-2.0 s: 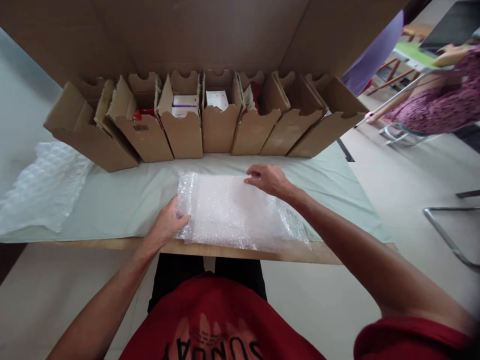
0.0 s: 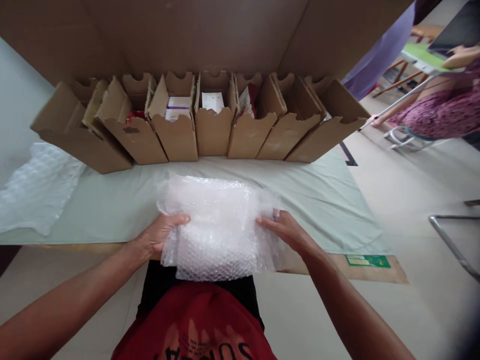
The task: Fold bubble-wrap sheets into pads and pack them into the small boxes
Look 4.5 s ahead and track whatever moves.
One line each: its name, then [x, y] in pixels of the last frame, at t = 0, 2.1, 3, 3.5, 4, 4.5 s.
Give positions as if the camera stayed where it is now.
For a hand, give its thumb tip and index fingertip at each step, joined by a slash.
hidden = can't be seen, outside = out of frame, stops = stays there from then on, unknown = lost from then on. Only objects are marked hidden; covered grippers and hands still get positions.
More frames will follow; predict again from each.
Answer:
long bubble-wrap sheet: [217, 225] [10, 181] hidden hidden hidden hidden
stack of bubble-wrap sheets: [217, 228] [40, 189] [40, 189] [40, 189] [40, 189] hidden
right hand: [255, 217]/[257, 221] [230, 209]/[231, 209] [237, 184]/[244, 172] [363, 214]/[373, 209] [264, 191]/[270, 179] [341, 151]/[359, 131]

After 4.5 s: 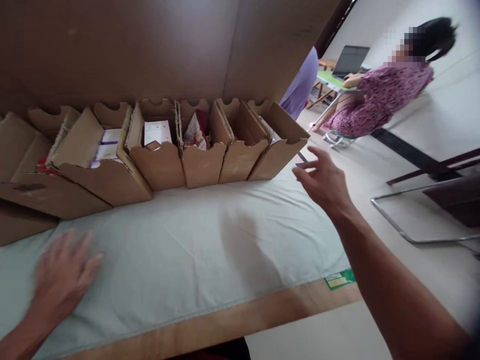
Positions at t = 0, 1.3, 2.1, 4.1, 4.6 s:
cardboard box holding a white Meal carton: [276, 140] [361, 257] [216, 191] [146, 222] [146, 222]
right hand: [292, 172]/[302, 151] [406, 331]/[444, 307] [242, 211]/[249, 191] unknown

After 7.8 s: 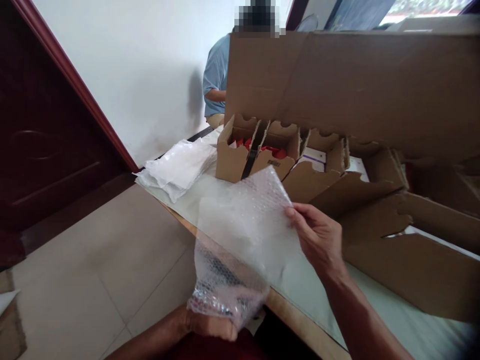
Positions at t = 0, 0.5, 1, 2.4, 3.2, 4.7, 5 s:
small square bubble-wrap sheet: [263, 215] [192, 164] [204, 179] stops
large clear bubble-wrap sheet: [229, 265] [225, 265] [223, 266] [331, 311] [359, 326] [334, 312] [327, 309]
right hand: [288, 208]/[283, 208] [201, 153]/[201, 156] [257, 223]/[256, 220] outside outside outside outside

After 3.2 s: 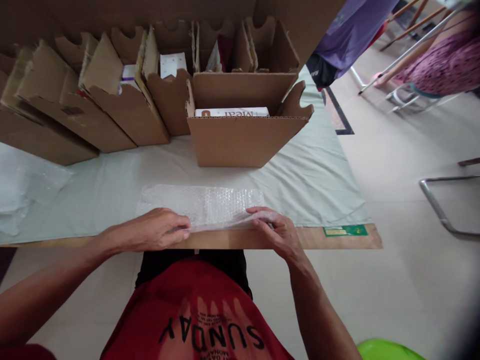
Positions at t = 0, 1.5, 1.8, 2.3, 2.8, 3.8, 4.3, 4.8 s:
large clear bubble-wrap sheet: [206, 208] [203, 208] [200, 209] [206, 209] [201, 209] [205, 209] [178, 218] [172, 221]
left hand: [188, 231]/[185, 229] [147, 211]/[147, 220] [147, 214]/[146, 221] [187, 218]/[190, 203] [217, 230]/[219, 207] [149, 210]/[146, 217] [162, 154]/[162, 134] [161, 242]/[174, 235]
right hand: [255, 219]/[251, 223] [257, 204]/[262, 210] [259, 205]/[263, 211] [260, 207]/[262, 211] [224, 212]/[218, 200] [253, 206]/[266, 213] [187, 258]/[189, 267] [169, 270]/[170, 278]

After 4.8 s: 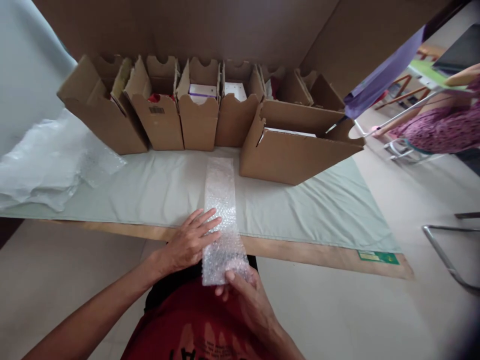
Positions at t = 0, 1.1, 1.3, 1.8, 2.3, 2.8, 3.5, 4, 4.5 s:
large clear bubble-wrap sheet: [223, 222] [219, 199] [220, 200] [219, 201] [219, 208] [220, 202] [219, 214] [223, 236] [291, 195]
left hand: [207, 243]/[222, 237] [201, 212]/[203, 198] [201, 212]/[205, 200] [202, 216]/[207, 204] [205, 222]/[208, 217] [204, 209]/[207, 200] [203, 225]/[201, 212] [215, 241]/[226, 224] [257, 206]/[259, 174]
right hand: [229, 270]/[220, 281] [224, 214]/[234, 197] [225, 215]/[235, 197] [228, 230]/[220, 227] [228, 228]/[228, 217] [230, 211]/[231, 202] [232, 215]/[224, 214] [232, 234]/[230, 211] [317, 190]/[310, 189]

